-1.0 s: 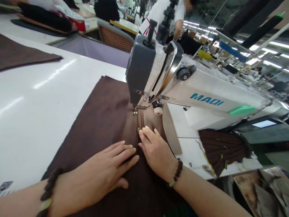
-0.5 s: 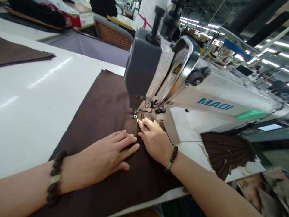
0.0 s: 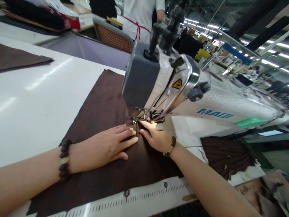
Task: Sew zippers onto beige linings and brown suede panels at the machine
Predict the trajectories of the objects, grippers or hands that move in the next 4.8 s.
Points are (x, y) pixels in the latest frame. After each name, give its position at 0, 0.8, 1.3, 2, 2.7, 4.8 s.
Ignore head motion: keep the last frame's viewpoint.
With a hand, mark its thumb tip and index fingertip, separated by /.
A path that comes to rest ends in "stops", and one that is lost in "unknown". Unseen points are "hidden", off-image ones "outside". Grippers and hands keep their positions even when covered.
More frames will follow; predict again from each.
brown suede panel with zipper and lining: (115, 121) (117, 124) (117, 123) (116, 123) (116, 113) (147, 138)
left hand: (131, 155)/(138, 141) (133, 160)/(137, 144) (134, 161)/(138, 142) (135, 158)/(138, 141) (134, 143)/(137, 129) (119, 140)/(131, 137)

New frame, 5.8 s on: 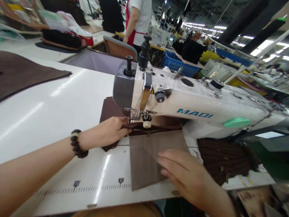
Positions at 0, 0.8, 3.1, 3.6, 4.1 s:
brown suede panel with zipper and lining: (138, 128) (139, 128) (140, 134) (135, 135) (132, 138)
left hand: (130, 126)/(135, 126) (126, 122)/(131, 121) (134, 132)/(133, 134) (134, 139)/(128, 142) (127, 142)/(130, 133)
right hand: (167, 167)/(157, 159) (132, 152)/(135, 140) (150, 136)/(144, 136) (139, 138)/(135, 129) (133, 143)/(134, 131)

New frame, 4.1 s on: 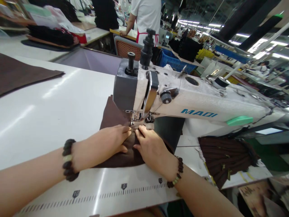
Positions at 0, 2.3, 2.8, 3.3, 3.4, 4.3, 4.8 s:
brown suede panel with zipper and lining: (133, 140) (138, 137) (139, 136) (138, 137) (137, 136) (133, 140) (134, 141)
left hand: (128, 145)/(131, 135) (133, 141)/(134, 127) (133, 140)/(135, 127) (133, 141)/(132, 128) (133, 140)/(132, 128) (132, 143)/(132, 132) (133, 139)/(134, 131)

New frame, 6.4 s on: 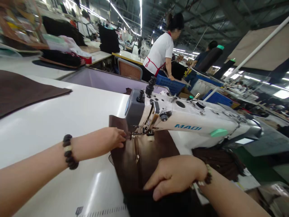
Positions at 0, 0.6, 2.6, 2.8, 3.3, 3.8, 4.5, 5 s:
brown suede panel with zipper and lining: (142, 160) (136, 167) (134, 207) (158, 184) (159, 180) (133, 206) (138, 187) (137, 180)
left hand: (128, 144)/(124, 151) (128, 168)/(133, 149) outside outside outside (92, 191)/(88, 198) outside/(133, 191) outside/(135, 193)
right hand: (149, 185)/(143, 181) (139, 155)/(135, 144) outside outside/(141, 208) outside/(156, 203) outside (141, 173)/(136, 159) (139, 172)/(136, 157)

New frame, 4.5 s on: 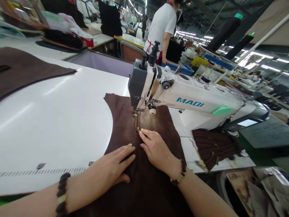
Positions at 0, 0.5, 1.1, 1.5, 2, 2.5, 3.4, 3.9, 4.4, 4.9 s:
brown suede panel with zipper and lining: (139, 154) (139, 149) (137, 139) (137, 135) (137, 137) (137, 132) (139, 127) (138, 126) (136, 131) (140, 140)
left hand: (131, 175)/(135, 156) (134, 173)/(137, 157) (133, 151)/(136, 141) (132, 142)/(136, 133) (132, 148)/(136, 138) (133, 140)/(138, 131) (135, 125)/(138, 124) (135, 122)/(132, 125) (129, 113)/(130, 115) (135, 133)/(132, 121)
right hand: (142, 144)/(138, 133) (140, 143)/(138, 132) (137, 127)/(137, 119) (139, 120)/(139, 118) (138, 136)/(137, 125) (140, 127)/(137, 119) (141, 119)/(139, 122) (142, 121)/(140, 122) (138, 144)/(139, 132) (143, 125)/(139, 117)

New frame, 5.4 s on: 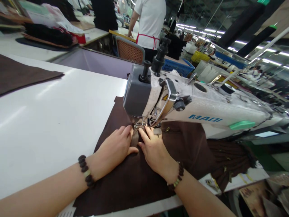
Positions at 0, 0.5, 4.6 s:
left hand: (135, 150)/(131, 132) (136, 150)/(131, 132) (136, 196)/(139, 173)
right hand: (140, 142)/(138, 129) (141, 141)/(138, 128) (152, 183)/(150, 181)

